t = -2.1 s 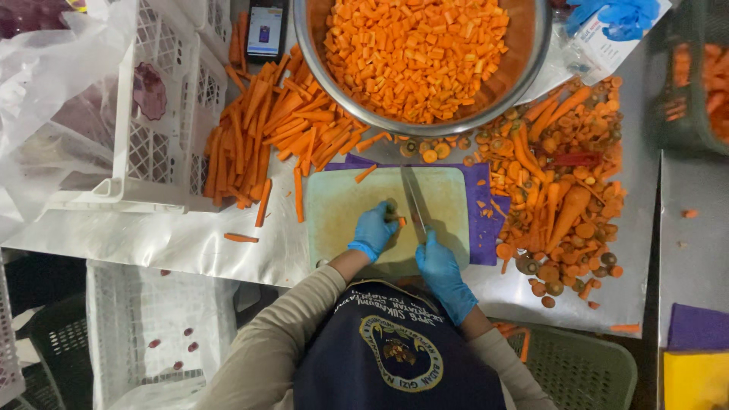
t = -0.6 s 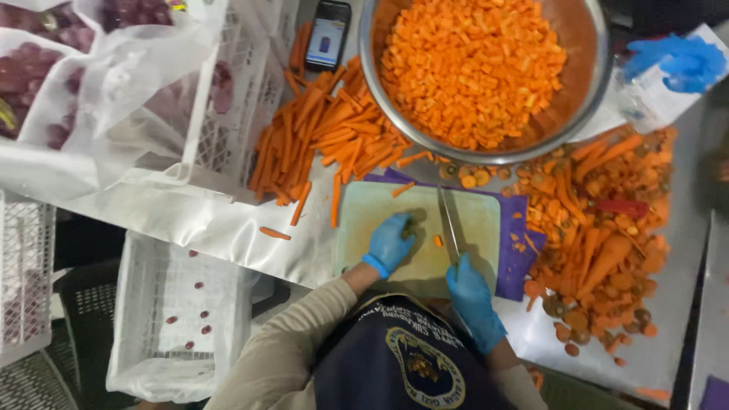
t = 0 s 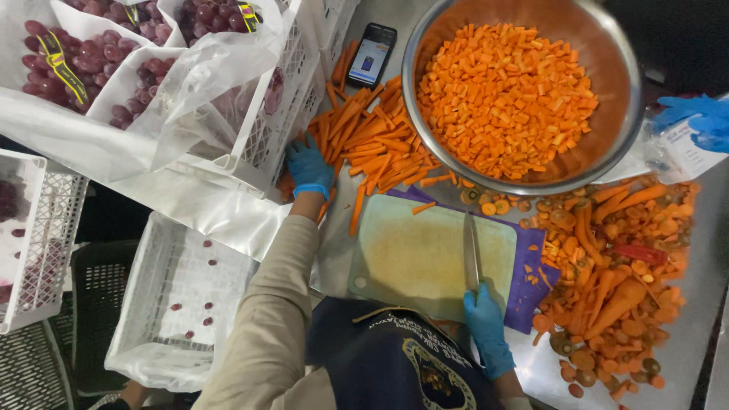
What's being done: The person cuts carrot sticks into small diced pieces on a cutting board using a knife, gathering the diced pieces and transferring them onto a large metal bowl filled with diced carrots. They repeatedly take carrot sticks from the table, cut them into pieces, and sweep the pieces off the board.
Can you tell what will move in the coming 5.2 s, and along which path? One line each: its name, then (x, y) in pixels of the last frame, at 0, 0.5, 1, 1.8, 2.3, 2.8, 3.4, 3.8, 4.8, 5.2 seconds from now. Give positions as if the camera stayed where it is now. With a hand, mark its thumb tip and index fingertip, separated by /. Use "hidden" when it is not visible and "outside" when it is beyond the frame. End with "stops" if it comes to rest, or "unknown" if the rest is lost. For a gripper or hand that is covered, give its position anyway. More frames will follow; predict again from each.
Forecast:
kitchen knife: (473, 260) (454, 259) (480, 261) (470, 272) (518, 297) (491, 274) (503, 239) (506, 239) (535, 170) (472, 261)
bunch of carrot sticks: (308, 178) (326, 172) (445, 263) (435, 261) (449, 263) stops
long carrot stick: hidden hidden (455, 285) (463, 298) (504, 305) stops
long carrot stick: hidden hidden hidden (434, 278) (407, 251) (401, 243) (394, 232) stops
left hand: (332, 161)/(304, 126) (323, 184)/(322, 156) (432, 274)/(451, 243) (407, 274)/(418, 257) (444, 275)/(452, 262) (397, 250)/(411, 224) (434, 272)/(448, 259) (435, 273)/(449, 256) (434, 274)/(445, 253) (433, 270)/(443, 253)
right hand: (470, 291)/(475, 287) (455, 297)/(461, 289) (468, 293)/(480, 287) (471, 315)/(483, 307) (501, 332)/(515, 333) (490, 300)/(498, 290) (510, 261)/(515, 252) (510, 264)/(519, 262) (526, 225)/(536, 210) (465, 296)/(473, 284)

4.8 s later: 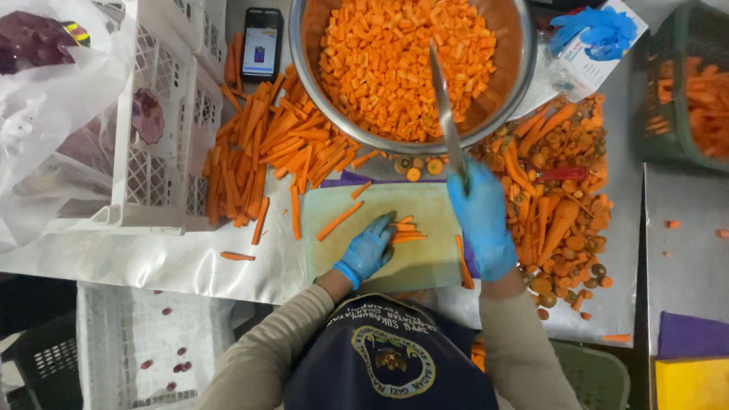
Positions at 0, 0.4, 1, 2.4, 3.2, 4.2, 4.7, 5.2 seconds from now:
kitchen knife: (449, 123) (424, 224) (412, 214) (413, 216) (405, 222) (402, 223) (388, 224) (383, 222)
bunch of carrot sticks: (401, 231) (399, 231) (390, 231) (390, 237) (389, 232) (385, 236) stops
left hand: (390, 248)/(395, 225) (390, 245)/(394, 225) (388, 245)/(389, 228) (387, 247)/(395, 229) (386, 247)/(390, 225) (383, 245)/(387, 234) stops
right hand: (454, 178)/(460, 161) (426, 260)/(431, 245) (435, 247)/(433, 229) (408, 253)/(422, 234) (406, 255)/(414, 241) (405, 250)/(413, 242) (395, 266)/(404, 251) (387, 257)/(397, 243)

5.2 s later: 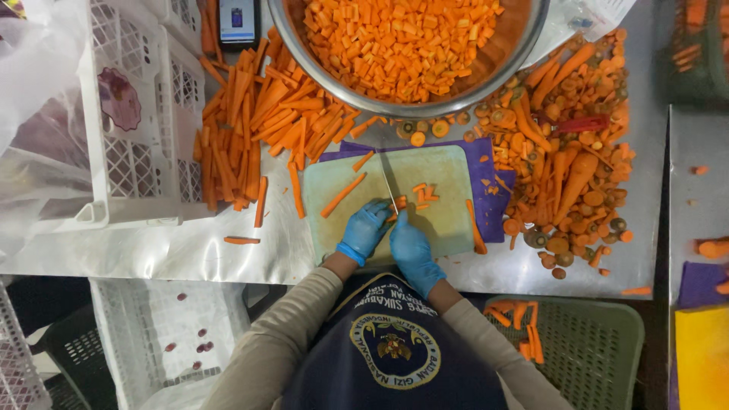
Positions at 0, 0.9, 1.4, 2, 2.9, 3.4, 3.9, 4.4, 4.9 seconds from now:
kitchen knife: (390, 191) (401, 200) (392, 198) (410, 193) (417, 193) (403, 192) (405, 191) (401, 196) (409, 191)
bunch of carrot sticks: (392, 207) (389, 212) (385, 212) (379, 212) (386, 208) (386, 208) (386, 206) (377, 211) (391, 203)
left hand: (392, 222)/(393, 210) (387, 215)/(387, 199) (373, 205)/(373, 190) (383, 229)/(383, 216) (406, 218)/(411, 204) (402, 207)/(398, 193) (401, 202)/(399, 190) (377, 204)/(372, 196) (405, 201)/(402, 191)
right hand: (396, 227)/(405, 212) (411, 240)/(420, 227) (408, 234)/(415, 221) (416, 227)/(425, 220) (424, 230)/(432, 219) (419, 236)/(426, 220) (425, 231)/(428, 221) (413, 230)/(422, 219) (418, 227)/(427, 220)

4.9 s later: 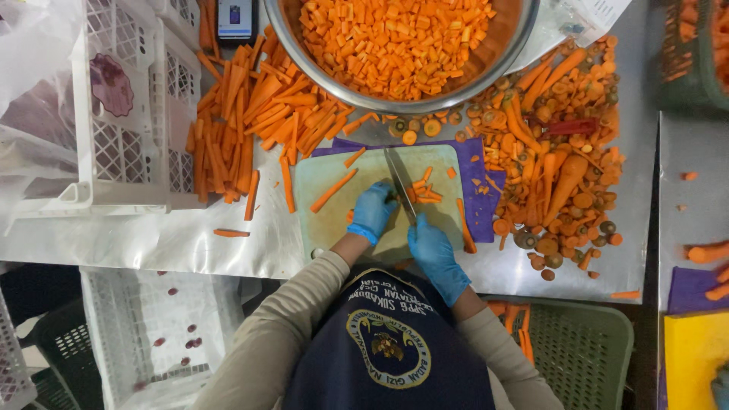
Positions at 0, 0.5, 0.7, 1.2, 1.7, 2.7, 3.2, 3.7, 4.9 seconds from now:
bunch of carrot sticks: (384, 202) (384, 201) (382, 199) (384, 212) (398, 206) (390, 202) (389, 201) (396, 211) (423, 188)
left hand: (397, 200)/(394, 191) (395, 199)/(392, 189) (388, 202)/(387, 189) (377, 223)/(379, 206) (394, 214)/(395, 203) (397, 206)/(390, 196) (397, 208)/(392, 188) (395, 219)/(392, 205) (357, 183)/(355, 154)
right hand: (410, 227)/(419, 220) (400, 220)/(410, 206) (406, 214)/(415, 206) (420, 221)/(429, 214) (412, 223)/(420, 208) (415, 233)/(419, 219) (404, 220)/(414, 201) (415, 237)/(426, 220) (406, 231)/(415, 222)

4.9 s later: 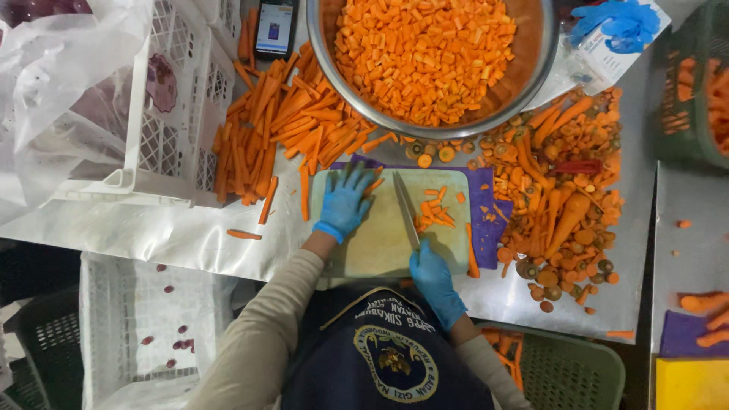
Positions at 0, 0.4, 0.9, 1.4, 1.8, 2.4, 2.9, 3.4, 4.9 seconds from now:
kitchen knife: (408, 215) (416, 214) (416, 211) (409, 210) (413, 208) (414, 201) (408, 201) (404, 200) (484, 213)
long carrot stick: (344, 202) (379, 219) (386, 228) (383, 236) (390, 230) (348, 231) (384, 225) (382, 228) hidden
short carrot stick: (374, 186) (402, 213) (402, 224) (395, 215) (403, 212) (405, 214) hidden hidden hidden
left hand: (370, 200)/(371, 172) (389, 225)/(395, 210) (388, 236)/(398, 217) (393, 221)/(391, 214) (395, 238)/(393, 220) (399, 220)/(405, 202) (371, 236)/(374, 223) (372, 238)/(372, 226) (429, 277)/(432, 237)
right hand: (412, 252)/(421, 244) (421, 248)/(429, 238) (417, 245)/(427, 238) (413, 246)/(424, 233) (420, 242)/(429, 233) (416, 236)/(425, 227) (416, 238)/(424, 230) (409, 238)/(417, 229) (457, 245)/(468, 237)

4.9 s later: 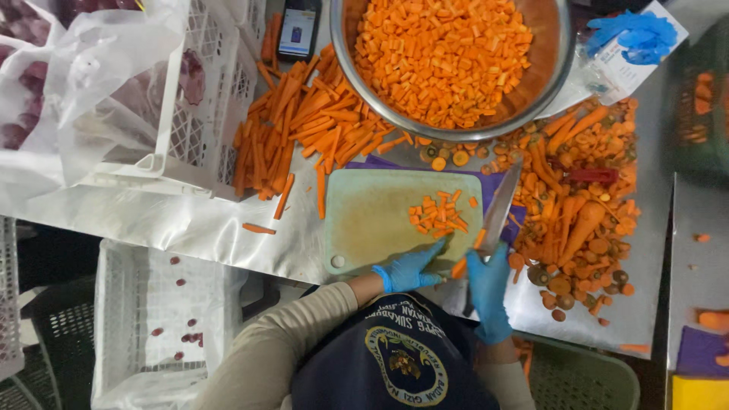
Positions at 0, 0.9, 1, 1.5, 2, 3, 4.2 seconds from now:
kitchen knife: (497, 219) (404, 203) (397, 208) (384, 210) (379, 207) (392, 209) (404, 213)
long carrot stick: (468, 254) (390, 231) (386, 232) (383, 230) (382, 229) hidden hidden
bunch of carrot sticks: hidden hidden hidden hidden hidden (270, 143) (384, 220)
left hand: (439, 280)/(444, 240) (380, 237)/(378, 231) (384, 238)/(380, 229) (382, 239)/(378, 229) (382, 232)/(379, 225) (283, 142)/(266, 119) (378, 244)/(381, 206)
right hand: (468, 249)/(480, 242) (411, 240)/(417, 232) (409, 244)/(414, 235) (395, 240)/(400, 237) (390, 238)/(396, 226) (401, 240)/(407, 230) (417, 249)/(421, 232)

